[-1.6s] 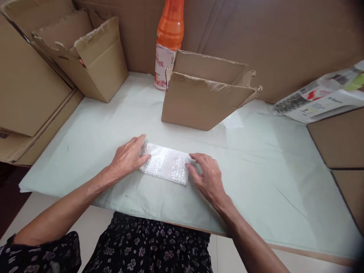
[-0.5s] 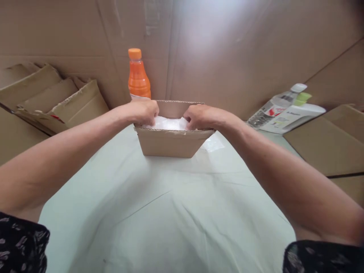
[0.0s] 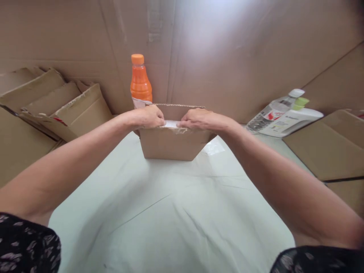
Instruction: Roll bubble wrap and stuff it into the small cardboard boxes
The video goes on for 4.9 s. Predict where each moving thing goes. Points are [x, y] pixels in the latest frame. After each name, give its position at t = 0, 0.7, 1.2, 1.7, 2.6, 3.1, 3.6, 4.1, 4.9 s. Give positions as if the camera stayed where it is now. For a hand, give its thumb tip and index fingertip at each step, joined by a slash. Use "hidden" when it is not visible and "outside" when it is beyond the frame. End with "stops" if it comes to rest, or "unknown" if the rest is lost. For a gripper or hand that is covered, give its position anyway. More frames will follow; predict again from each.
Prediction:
folded bubble wrap pad: [171, 124] [187, 124] [187, 124] [187, 124] hidden hidden hidden hidden hidden
small open cardboard box: [172, 140] [192, 139] [37, 181] [26, 167] [51, 163] [63, 162] stops
small cardboard box with white carton: [348, 194] [348, 194] [348, 194] [348, 194] [348, 194] outside outside [198, 205] [167, 135]
left hand: [160, 123]/[163, 124] [161, 155]/[157, 137] [46, 237]/[3, 230] [55, 203]/[26, 198] [145, 229]/[144, 211] [196, 219]/[202, 204] [192, 261]/[204, 246] [152, 221]/[147, 199] [144, 164]/[140, 153]
right hand: [180, 121]/[188, 124] [204, 145]/[207, 139] [91, 165]/[92, 149] [75, 186]/[74, 165] [195, 180]/[197, 168] outside outside [310, 244]/[316, 226] [194, 148]/[191, 142]

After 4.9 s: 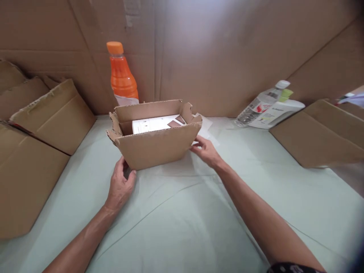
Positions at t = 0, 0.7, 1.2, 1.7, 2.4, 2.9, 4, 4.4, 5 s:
small cardboard box with white carton: [155, 138] [158, 134] [150, 135] [152, 131] [151, 134] stops
bubble wrap strip: hidden hidden [229, 149] [229, 149] [262, 194] [184, 211] [210, 162] [218, 146] [227, 127]
bubble wrap strip: hidden hidden [208, 150] [208, 150] [208, 150] [208, 150] [208, 150] [208, 150] [220, 168]
left hand: [133, 170]/[129, 157] [131, 167]/[131, 164] [129, 168]/[122, 155] [134, 172]/[120, 149] [155, 196]/[152, 172] [175, 197]/[169, 173] [170, 199]/[167, 203] [168, 198]/[170, 196] [171, 194]/[170, 188]
right hand: [187, 147]/[183, 141] [192, 115]/[192, 114] [222, 154]/[223, 146] [181, 152]/[182, 139] [274, 190]/[266, 184] [196, 191]/[189, 186] [232, 131]/[231, 135] unknown

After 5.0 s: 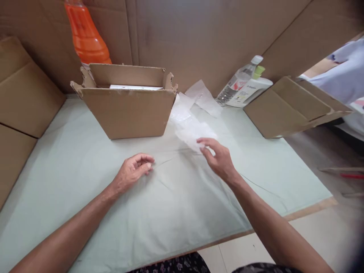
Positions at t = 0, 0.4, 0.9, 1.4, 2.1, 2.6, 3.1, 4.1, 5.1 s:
bubble wrap strip: [204, 98] [204, 98] [203, 96] [202, 146] [180, 172] [135, 213] [137, 199] [139, 182] [134, 185]
bubble wrap strip: [196, 136] [161, 188] [150, 180] [150, 178] [143, 189] [136, 205] [140, 197] [142, 179] [137, 182]
left hand: [152, 164]/[152, 160] [155, 179]/[156, 168] [144, 174]/[142, 170] [145, 176]/[142, 170] [133, 187]/[132, 172] [130, 220]/[127, 192] [123, 219]/[127, 197] [131, 191]/[135, 170] [125, 194]/[123, 176]
right hand: [198, 146]/[192, 146] [177, 201]/[171, 193] [209, 115]/[209, 114] [207, 157]/[200, 156] [184, 155]/[187, 157] [160, 178]/[167, 177] [160, 176]/[161, 167] [157, 192]/[156, 181] [147, 199]/[141, 190]

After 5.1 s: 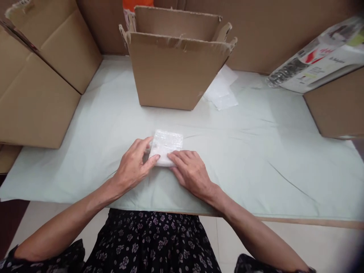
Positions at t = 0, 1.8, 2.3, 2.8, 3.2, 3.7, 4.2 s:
small cardboard box with white carton: [175, 62] [164, 107] [161, 104] [163, 101] [165, 101] [200, 102] [113, 73]
bubble wrap strip: [166, 148] [172, 56] [123, 85] [121, 89] [120, 91] [120, 91] hidden
bubble wrap strip: [166, 148] [172, 56] [123, 85] [121, 89] [120, 91] [120, 91] hidden
left hand: [155, 155]/[154, 140] [111, 130]/[118, 127] [112, 131]/[121, 128] [114, 131]/[120, 126] [110, 139]/[99, 117] [160, 140]/[150, 108] [123, 131]/[104, 106]
right hand: [172, 165]/[168, 157] [179, 20]/[172, 26] [85, 64]/[109, 60] [112, 81]/[113, 85] unknown

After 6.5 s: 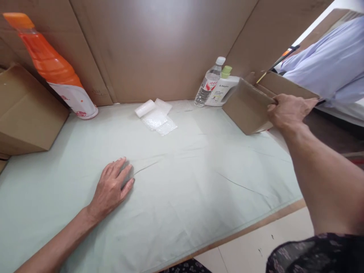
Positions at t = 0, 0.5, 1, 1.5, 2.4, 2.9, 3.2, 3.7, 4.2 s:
small cardboard box with snack packets: [263, 102] [234, 151] [211, 181] [91, 171] [68, 133] [70, 134] [62, 137] [62, 144] [64, 127]
bubble wrap strip with curled end: [148, 112] [148, 112] [148, 112] [148, 112] [148, 112] [154, 112] [158, 117] [169, 170] [169, 170]
left hand: [130, 178]/[133, 168] [158, 205]/[165, 189] [151, 210]/[160, 193] [110, 184]/[109, 172] [84, 168]/[75, 162] [84, 168]/[74, 162] [82, 168]/[74, 162] [79, 170]/[72, 163] [72, 156]/[70, 149]
right hand: [270, 102]/[273, 114] [277, 181]/[267, 180] [267, 182]/[254, 170] [177, 160]/[175, 149] [161, 120]/[157, 120] [158, 114]/[157, 113] [164, 112]/[169, 101] [185, 192]/[183, 179] [121, 142]/[125, 130]

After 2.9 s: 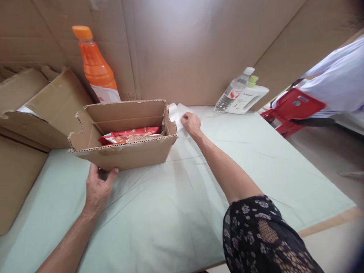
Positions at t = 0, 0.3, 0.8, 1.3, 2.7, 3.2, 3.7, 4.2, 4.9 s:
small cardboard box with snack packets: [128, 136] [126, 138] [125, 143] [125, 130] [104, 126] stops
bubble wrap strip with curled end: [177, 117] [187, 123] [198, 176] [198, 176] [152, 229] [152, 204] [151, 200] [146, 205] [152, 216]
left hand: [117, 168]/[107, 161] [117, 168]/[108, 161] [115, 169]/[107, 162] [109, 155]/[106, 149] [146, 257]/[154, 227] [153, 260]/[156, 242] [151, 259]/[157, 243] [149, 258]/[155, 248] [142, 248]/[149, 236]
right hand: [182, 119]/[180, 118] [196, 119]/[200, 108] [224, 199]/[219, 187] [153, 145]/[154, 133] [153, 250]/[150, 232] [154, 164]/[148, 157] [146, 169]/[143, 159] [151, 167]/[146, 158] outside/[161, 263]

